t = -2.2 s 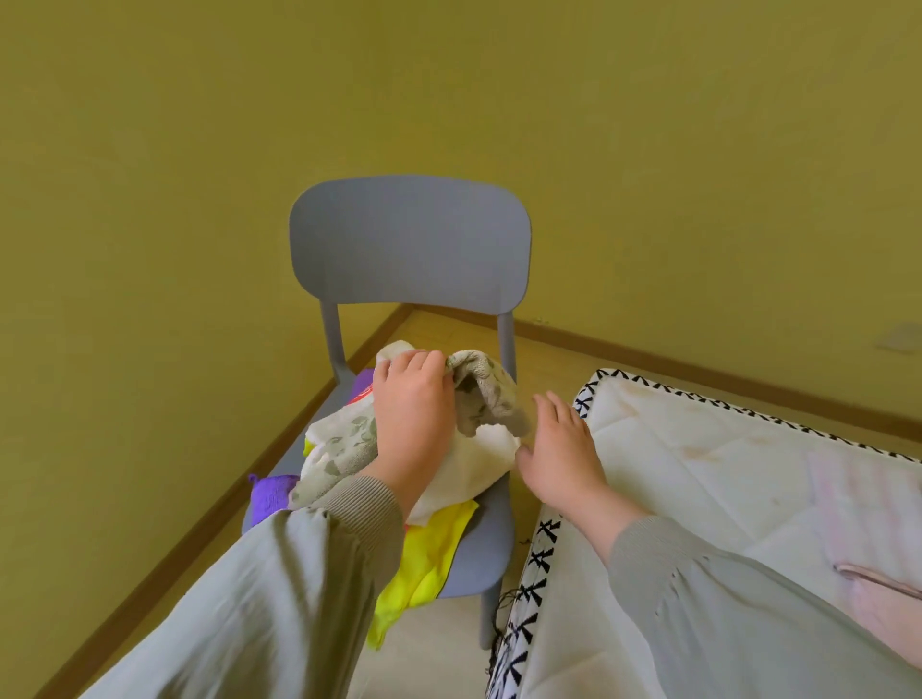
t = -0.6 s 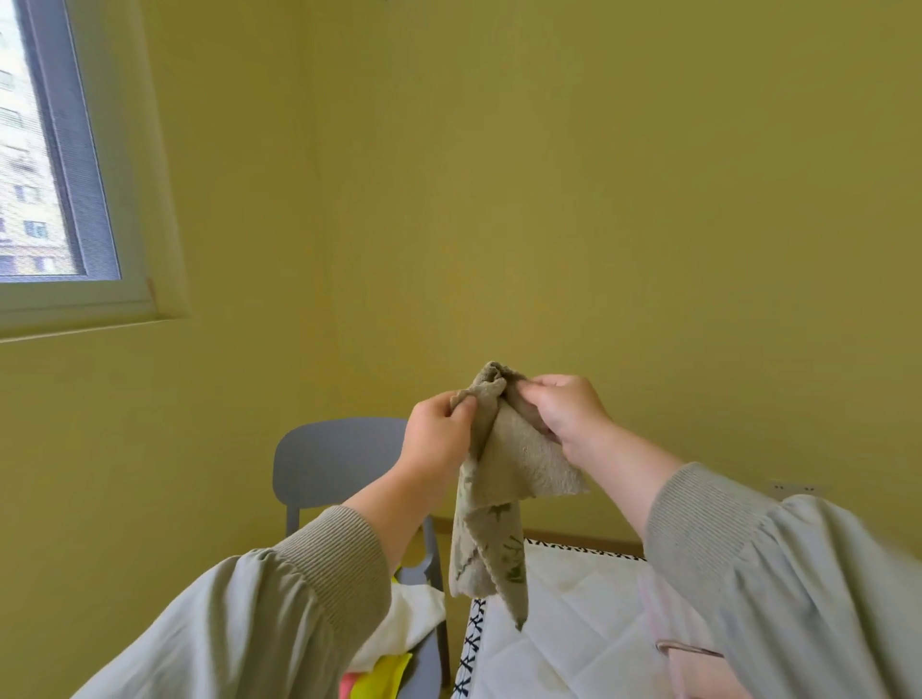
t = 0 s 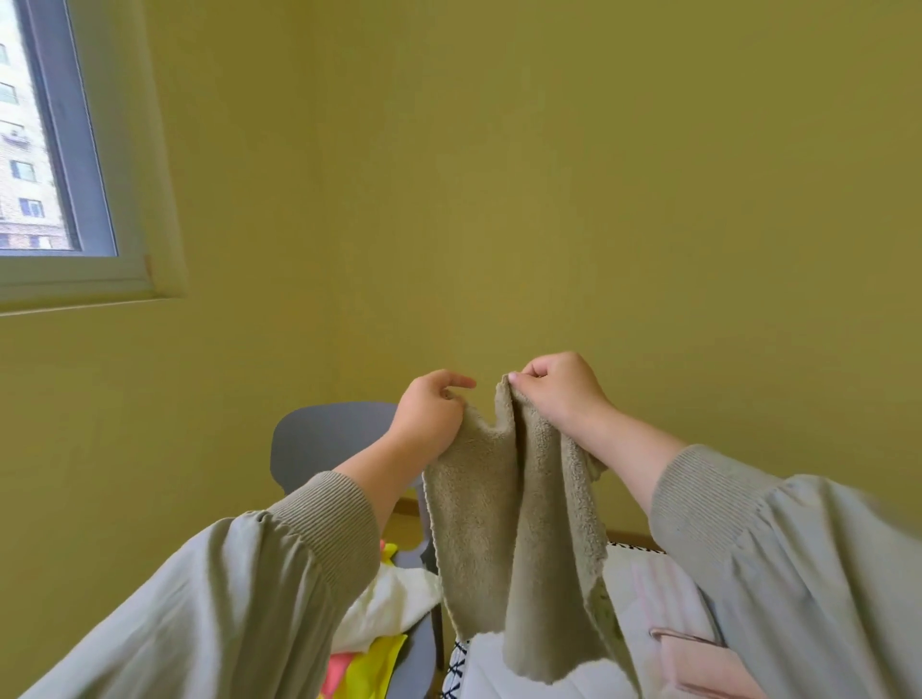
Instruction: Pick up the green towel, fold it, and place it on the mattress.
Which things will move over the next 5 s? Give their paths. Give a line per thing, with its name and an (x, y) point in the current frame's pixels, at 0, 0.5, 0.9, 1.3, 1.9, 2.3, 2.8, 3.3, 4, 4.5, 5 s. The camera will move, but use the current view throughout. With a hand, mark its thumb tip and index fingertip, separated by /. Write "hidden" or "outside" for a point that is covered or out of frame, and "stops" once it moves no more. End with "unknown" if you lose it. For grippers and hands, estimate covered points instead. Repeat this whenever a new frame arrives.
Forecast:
green floral towel: (516, 533) (487, 535) (496, 487) (493, 481) (557, 593) (545, 664) (535, 618) (535, 613) (532, 631) (532, 622) (532, 622)
left hand: (450, 393)/(475, 382) (444, 424)/(437, 435) (437, 387)/(422, 408) (413, 405)/(403, 408) (470, 487)/(454, 497) (459, 580)/(469, 587) (475, 543)/(483, 546) (462, 618)/(466, 619) (447, 654)/(459, 648) (520, 617)/(518, 591) (514, 620)/(502, 591)
right hand: (511, 372)/(526, 396) (518, 438)/(522, 439) (491, 416)/(521, 429) (605, 400)/(591, 397) (620, 490)/(632, 489) (617, 574)/(627, 573) (603, 559)/(593, 552) (620, 651)/(610, 655) (627, 697)/(619, 688) (535, 612)/(537, 591) (557, 628)/(565, 603)

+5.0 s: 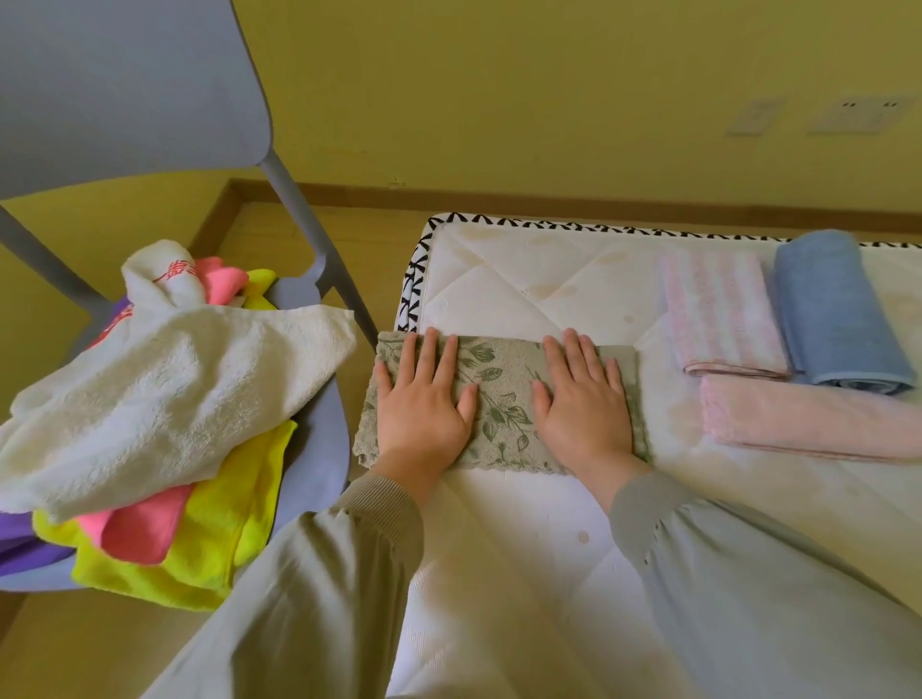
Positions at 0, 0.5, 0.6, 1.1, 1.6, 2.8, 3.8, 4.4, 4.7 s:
green floral towel: (501, 402) (501, 402) (501, 402) (515, 407) (531, 388) (773, 551) (589, 532) (593, 476) (594, 487)
left hand: (472, 376)/(451, 330) (477, 410)/(471, 356) (494, 435)/(498, 376) (497, 431)/(502, 377) (520, 393)/(491, 340) (470, 152)/(463, 220) (502, 384)/(513, 383) (511, 407)/(519, 412) (517, 485)/(537, 472)
right hand: (541, 379)/(551, 335) (607, 407)/(624, 373) (607, 407)/(629, 375) (600, 381)/(633, 369) (592, 327)/(591, 316) (861, 169)/(835, 137) (628, 382)/(613, 374) (634, 400)/(636, 402) (648, 485)/(653, 481)

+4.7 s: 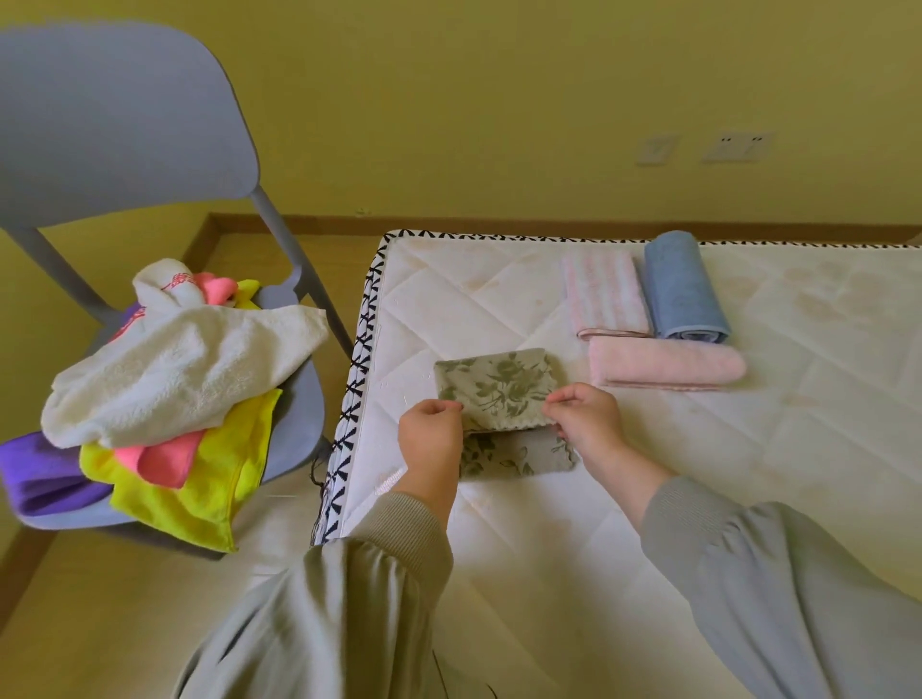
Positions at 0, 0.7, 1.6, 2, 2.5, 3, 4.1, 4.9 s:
green floral towel: (501, 408) (501, 420) (497, 423) (505, 424) (505, 417) (501, 404) (500, 434) (504, 441)
left hand: (449, 414)/(463, 404) (439, 437)/(444, 433) (485, 416)/(440, 366) (460, 391)/(444, 408) (458, 411)/(455, 406) (448, 401)/(457, 390) (450, 422)/(474, 410) (480, 437)/(451, 407)
right hand: (545, 411)/(545, 404) (555, 446)/(553, 450) (512, 407)/(529, 362) (531, 399)/(559, 402) (539, 406)/(537, 399) (545, 399)/(539, 384) (529, 441)/(523, 415) (520, 443)/(535, 406)

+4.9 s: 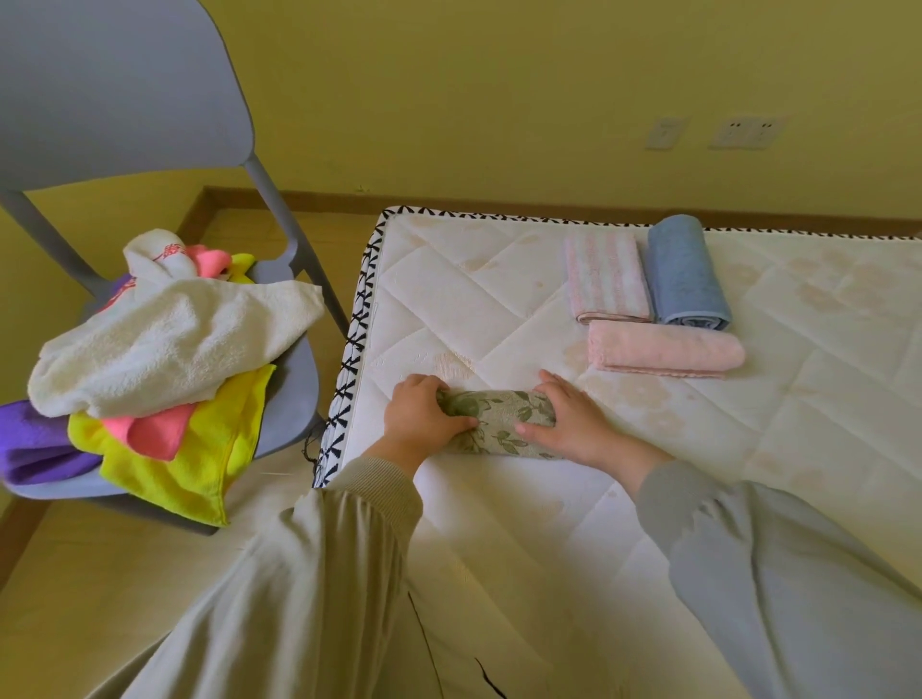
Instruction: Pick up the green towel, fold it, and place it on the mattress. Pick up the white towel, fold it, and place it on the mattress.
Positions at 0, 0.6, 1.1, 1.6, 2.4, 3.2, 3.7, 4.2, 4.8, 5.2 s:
green floral towel: (498, 421) (563, 409) (665, 398) (659, 395) (696, 409) hidden hidden hidden hidden hidden
white towel with red lettering: (170, 339) (170, 339) (170, 339) (170, 339) (170, 339) (176, 315) (89, 198) (162, 210) (161, 197) (12, 21)
left hand: (475, 417)/(446, 386) (526, 401)/(513, 402) (618, 393)/(599, 381) (622, 391)/(604, 383) (401, 361)/(398, 329) (101, 351)/(122, 350) outside unknown
right hand: (515, 423)/(531, 387) (589, 391)/(590, 392) (713, 393)/(718, 391) (679, 400)/(682, 394) (481, 345)/(490, 327) (194, 364)/(199, 311) outside outside unknown

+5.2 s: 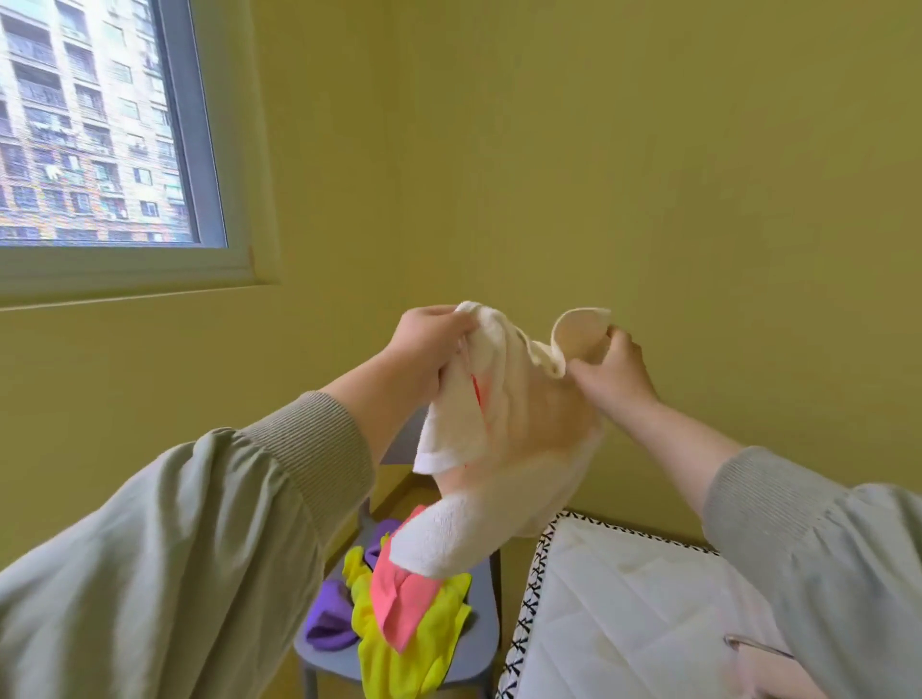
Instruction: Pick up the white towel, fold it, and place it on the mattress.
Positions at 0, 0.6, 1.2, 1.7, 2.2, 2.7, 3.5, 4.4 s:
white towel with red lettering: (504, 440) (509, 505) (484, 527) (499, 533) (501, 528) (535, 507) (496, 498) (585, 550)
left hand: (473, 326)/(490, 326) (476, 390)/(467, 383) (484, 332)/(470, 359) (499, 346)/(477, 371) (468, 370)/(461, 386) (463, 419)/(457, 420) (397, 469)/(414, 452) (453, 412)/(458, 415)
right hand: (568, 359)/(604, 326) (570, 361)/(553, 359) (532, 385)/(511, 383) (500, 369)/(499, 374) (482, 396)/(486, 405) (546, 341)/(547, 369) (479, 357)/(465, 378) (674, 394)/(674, 400)

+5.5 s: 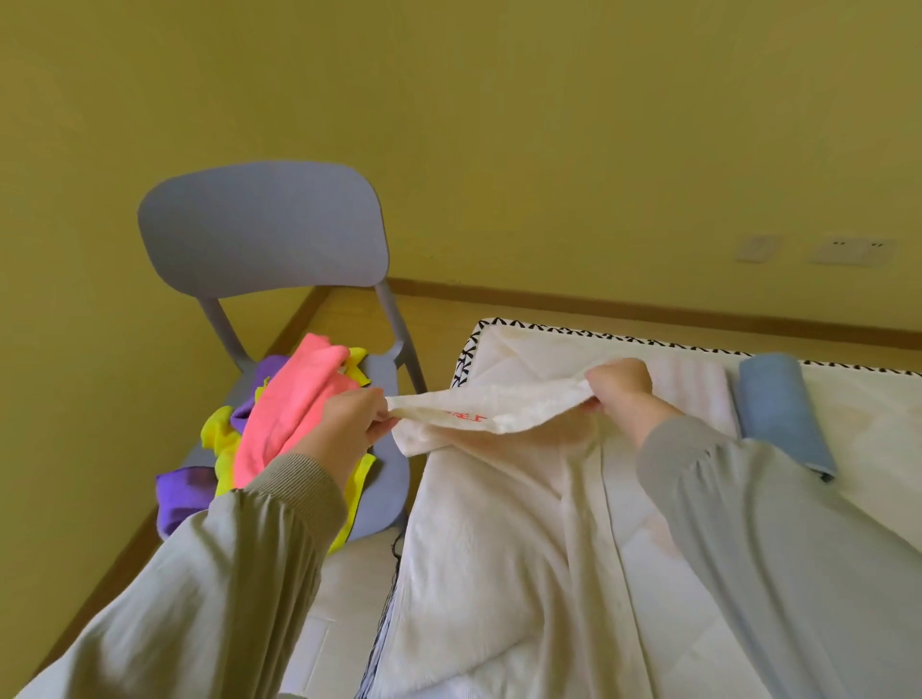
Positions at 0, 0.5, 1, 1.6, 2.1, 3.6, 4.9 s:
white towel with red lettering: (507, 533) (511, 520) (516, 366) (523, 418) (521, 435) stops
left hand: (382, 413)/(385, 393) (417, 405)/(414, 407) (439, 210)/(448, 196) (410, 310)/(406, 315) (399, 462)/(417, 441) (489, 454)/(483, 416) (488, 454)/(483, 417)
right hand: (592, 387)/(586, 386) (587, 405)/(568, 391) (617, 205)/(609, 174) (631, 308)/(615, 287) (659, 455)/(646, 432) (519, 415)/(524, 380) (561, 434)/(572, 404)

